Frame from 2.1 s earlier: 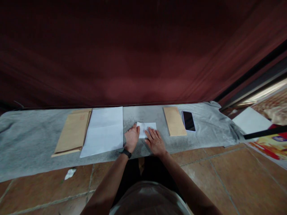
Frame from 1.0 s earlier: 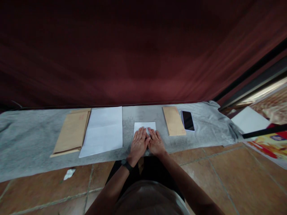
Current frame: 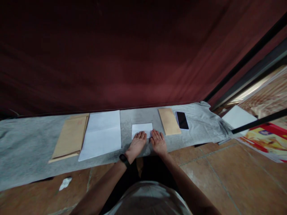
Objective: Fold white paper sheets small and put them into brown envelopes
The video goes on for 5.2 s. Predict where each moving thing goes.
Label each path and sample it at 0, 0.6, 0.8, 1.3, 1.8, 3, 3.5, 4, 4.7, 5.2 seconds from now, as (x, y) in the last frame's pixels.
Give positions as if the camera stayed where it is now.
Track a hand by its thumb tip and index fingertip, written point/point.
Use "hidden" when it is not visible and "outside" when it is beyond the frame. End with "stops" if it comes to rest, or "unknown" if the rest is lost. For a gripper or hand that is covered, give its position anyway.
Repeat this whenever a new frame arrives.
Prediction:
small folded white paper: (142, 131) (142, 131) (142, 131) (145, 125) (144, 135) stops
left hand: (143, 140)/(147, 136) (145, 139)/(148, 135) (147, 139)/(149, 134) (140, 130)/(141, 132) (135, 140)/(133, 137) (142, 140)/(139, 132) (140, 140)/(139, 132) (143, 140)/(139, 131) (142, 141)/(138, 132) (143, 142)/(141, 133)
right hand: (152, 139)/(151, 132) (155, 137)/(152, 132) (155, 134)/(151, 130) (154, 133)/(149, 132) (152, 137)/(152, 134) (150, 140)/(150, 133) (142, 139)/(142, 131) (150, 137)/(150, 129) (150, 138)/(150, 129) (148, 148)/(146, 140)

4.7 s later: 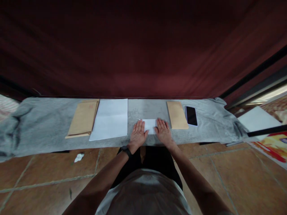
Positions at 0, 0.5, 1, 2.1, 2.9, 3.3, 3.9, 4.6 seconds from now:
small folded white paper: (149, 127) (149, 127) (150, 126) (148, 126) (148, 126) (148, 126) (153, 119) (148, 126)
left hand: (147, 131)/(144, 122) (148, 132)/(146, 123) (147, 130)/(147, 122) (145, 131)/(143, 122) (141, 129)/(141, 124) (141, 126)/(141, 124) (145, 126)/(143, 123) (139, 127)/(136, 118)
right hand: (155, 129)/(156, 120) (152, 138)/(152, 130) (152, 139)/(152, 130) (153, 130)/(154, 122) (153, 129)/(155, 120) (153, 130)/(155, 122) (158, 122)/(152, 119) (159, 129)/(157, 123)

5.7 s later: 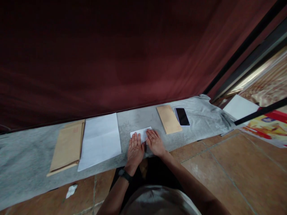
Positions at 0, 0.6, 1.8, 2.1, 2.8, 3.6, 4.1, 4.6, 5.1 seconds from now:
small folded white paper: (141, 135) (142, 136) (142, 137) (141, 137) (142, 137) (142, 137) (142, 137) (142, 136) (148, 134)
left hand: (142, 144)/(140, 135) (145, 142)/(143, 134) (141, 144)/(139, 135) (149, 150)/(148, 140) (146, 155)/(145, 144) (137, 143)/(133, 135) (143, 148)/(144, 138) (143, 147)/(143, 138) (138, 139)/(142, 135)
right hand: (146, 140)/(145, 133) (152, 145)/(149, 139) (148, 141)/(147, 133) (150, 142)/(148, 133) (147, 147)/(144, 139) (151, 147)/(149, 137) (149, 139)/(147, 132) (152, 133)/(150, 133) (140, 147)/(138, 143)

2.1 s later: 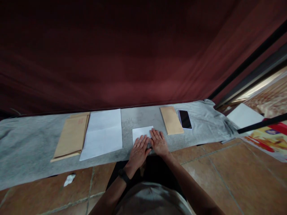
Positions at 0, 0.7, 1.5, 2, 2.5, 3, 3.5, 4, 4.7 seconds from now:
small folded white paper: (143, 135) (144, 135) (144, 135) (144, 135) (144, 134) (151, 132) (144, 137) stops
left hand: (149, 148)/(149, 139) (147, 153)/(146, 142) (138, 140)/(135, 132) (143, 145)/(145, 136) (144, 145)/(145, 136) (141, 136)/(144, 133) (136, 133)/(136, 130) (136, 136)/(135, 129) (148, 154)/(146, 140)
right hand: (151, 140)/(150, 132) (148, 145)/(146, 137) (152, 145)/(150, 136) (150, 137)/(149, 131) (154, 132)/(152, 131) (143, 143)/(140, 139) (150, 142)/(148, 136) (149, 143)/(148, 135) (152, 144)/(151, 135)

